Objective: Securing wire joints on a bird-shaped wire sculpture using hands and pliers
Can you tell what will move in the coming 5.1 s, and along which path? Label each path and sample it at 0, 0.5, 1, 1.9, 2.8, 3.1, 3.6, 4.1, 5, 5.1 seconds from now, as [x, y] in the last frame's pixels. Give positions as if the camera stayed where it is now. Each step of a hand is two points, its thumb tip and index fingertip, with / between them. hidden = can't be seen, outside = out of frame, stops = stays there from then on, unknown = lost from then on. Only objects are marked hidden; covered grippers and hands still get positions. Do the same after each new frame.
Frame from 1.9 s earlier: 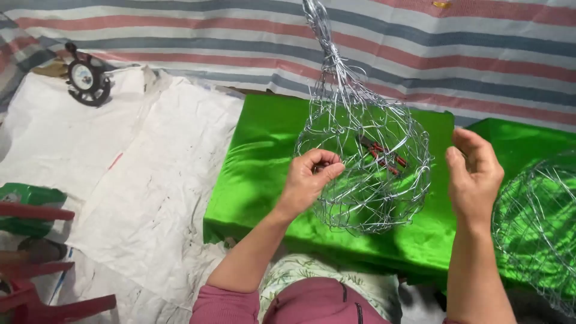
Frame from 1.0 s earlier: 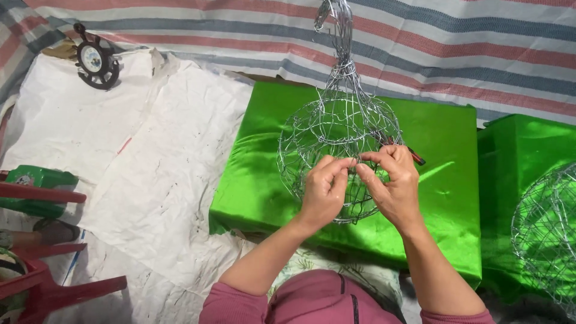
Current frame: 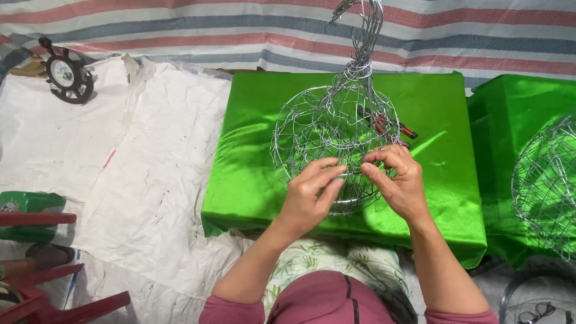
bird-shaped silver wire sculpture: [340, 137] [346, 140] [352, 134] [358, 137] [361, 139] [361, 140] [361, 140] [362, 144] stops
left hand: [341, 181]/[346, 167] [316, 169]/[315, 157] [330, 163]/[333, 155] [342, 173]/[347, 167] [364, 167]/[345, 159] [365, 164]/[345, 154] [359, 168]/[354, 164] [366, 169]/[361, 183] [371, 172]/[355, 186] [371, 172]/[356, 185]
right hand: [360, 166]/[365, 160] [380, 164]/[380, 160] [371, 166]/[375, 168] [381, 165]/[388, 164] [400, 161]/[412, 152] [393, 158]/[394, 149] [396, 155]/[394, 153] [396, 162]/[392, 163] [393, 168]/[389, 168] [393, 168]/[390, 167]

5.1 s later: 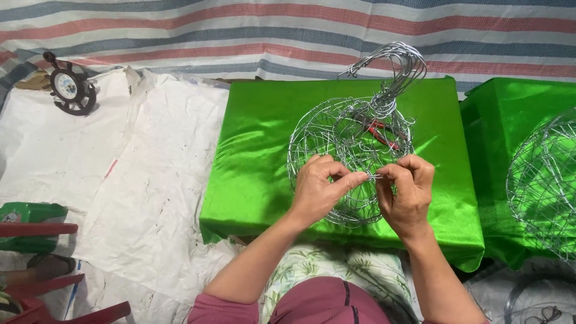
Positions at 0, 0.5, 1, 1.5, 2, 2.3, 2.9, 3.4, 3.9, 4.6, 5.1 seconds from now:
bird-shaped silver wire sculpture: [355, 148] [356, 147] [358, 150] [364, 151] [335, 134] [336, 136] [340, 140] stops
left hand: [363, 173]/[349, 187] [349, 179]/[351, 172] [349, 189]/[337, 182] [316, 166]/[317, 161] [299, 167]/[302, 166] [308, 176]/[311, 171] [332, 190]/[332, 181] [341, 214]/[334, 190] [345, 181]/[329, 140] stops
right hand: [387, 169]/[383, 169] [390, 170]/[387, 170] [393, 171]/[390, 173] [403, 172]/[402, 177] [401, 145]/[412, 130] [359, 176]/[355, 163] [347, 170]/[370, 160] [351, 171]/[368, 153] [350, 166]/[362, 153] [356, 164]/[363, 156] [359, 168]/[366, 161]

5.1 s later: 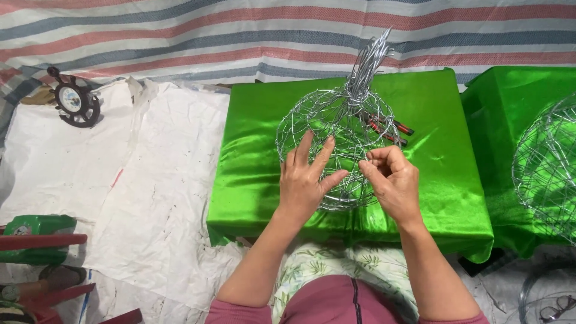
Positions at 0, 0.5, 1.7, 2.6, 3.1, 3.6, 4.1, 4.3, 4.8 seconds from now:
bird-shaped silver wire sculpture: [338, 140] [343, 134] [319, 126] stops
left hand: [348, 176]/[333, 138] [330, 167]/[324, 144] [323, 151]/[307, 125] [330, 138]/[311, 130] [331, 136]/[310, 130] [326, 136]/[307, 129] [326, 136]/[308, 128] [324, 138]/[307, 126] [282, 134]/[280, 122]
right hand: [361, 163]/[367, 155] [376, 151]/[381, 141] [334, 143]/[343, 130] [337, 140]/[337, 127] [336, 142]/[336, 134] [336, 146]/[333, 145] [338, 143]/[331, 140] [337, 145]/[331, 142] [350, 142]/[344, 129]

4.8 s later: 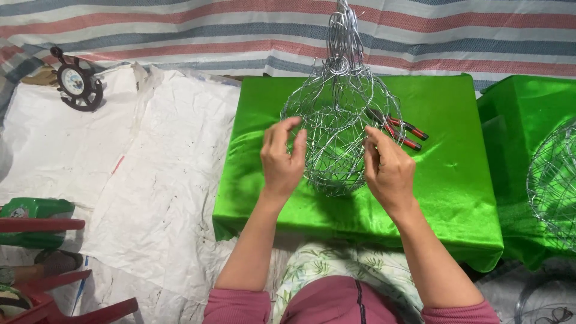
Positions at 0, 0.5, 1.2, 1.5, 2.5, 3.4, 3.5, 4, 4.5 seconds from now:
bird-shaped silver wire sculpture: [340, 124] [347, 127] [356, 123] [357, 124] [359, 123] [348, 119] [348, 119] [340, 128] [340, 128]
left hand: [302, 130]/[299, 118] [309, 133]/[292, 109] [333, 145]/[314, 117] [332, 144]/[315, 116] [335, 155]/[324, 121] [336, 167]/[335, 145] [332, 165]/[334, 143] [322, 161]/[317, 151] [317, 161]/[312, 162]
right hand: [370, 143]/[366, 130] [385, 145]/[383, 131] [381, 148]/[375, 140] [377, 147]/[373, 137] [378, 154]/[382, 148] [380, 150]/[379, 146] [373, 151]/[376, 143] [374, 151]/[372, 149] [375, 151]/[374, 152]

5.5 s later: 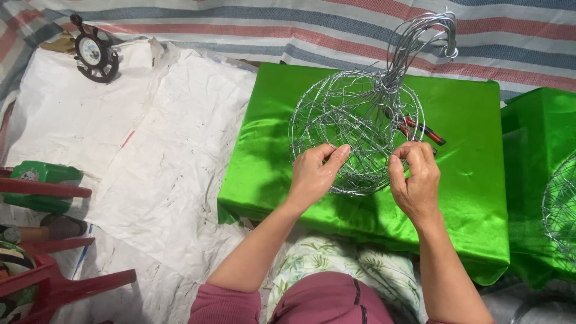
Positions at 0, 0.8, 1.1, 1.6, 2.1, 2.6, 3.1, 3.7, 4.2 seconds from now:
bird-shaped silver wire sculpture: [360, 125] [367, 129] [370, 130] [373, 132] [377, 134] [376, 133] [384, 141] [406, 153] [421, 150]
left hand: [346, 151]/[343, 166] [344, 146]/[338, 132] [345, 143]/[344, 136] [348, 145]/[354, 143] [348, 149]/[353, 150] [345, 148]/[349, 148] [369, 161]/[370, 153] [405, 177]/[406, 159] [418, 174]/[429, 156]
right hand: [394, 155]/[396, 161] [420, 150]/[423, 144] [394, 167]/[393, 137] [381, 164]/[402, 127] [386, 159]/[390, 150] [397, 158]/[397, 142] [414, 149]/[415, 146] [452, 163]/[444, 170] [466, 183]/[469, 176]

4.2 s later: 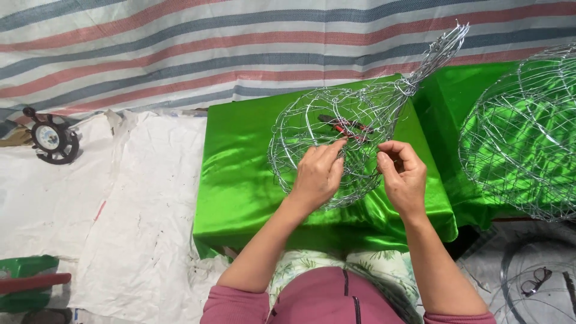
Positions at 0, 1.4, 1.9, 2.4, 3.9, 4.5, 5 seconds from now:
bird-shaped silver wire sculpture: [338, 138] [327, 138] [309, 148] [314, 141] [297, 137] [294, 140] [304, 137]
left hand: [340, 156]/[346, 141] [317, 170]/[326, 155] [311, 187]/[311, 168] [312, 181]/[313, 163] [305, 161]/[297, 152] [289, 123]/[272, 101] [281, 122]/[269, 99]
right hand: [380, 154]/[380, 147] [366, 154]/[361, 150] [347, 153]/[344, 150] [354, 154]/[351, 151] [316, 153]/[311, 136] [314, 119]/[312, 115] [305, 115]/[305, 118]

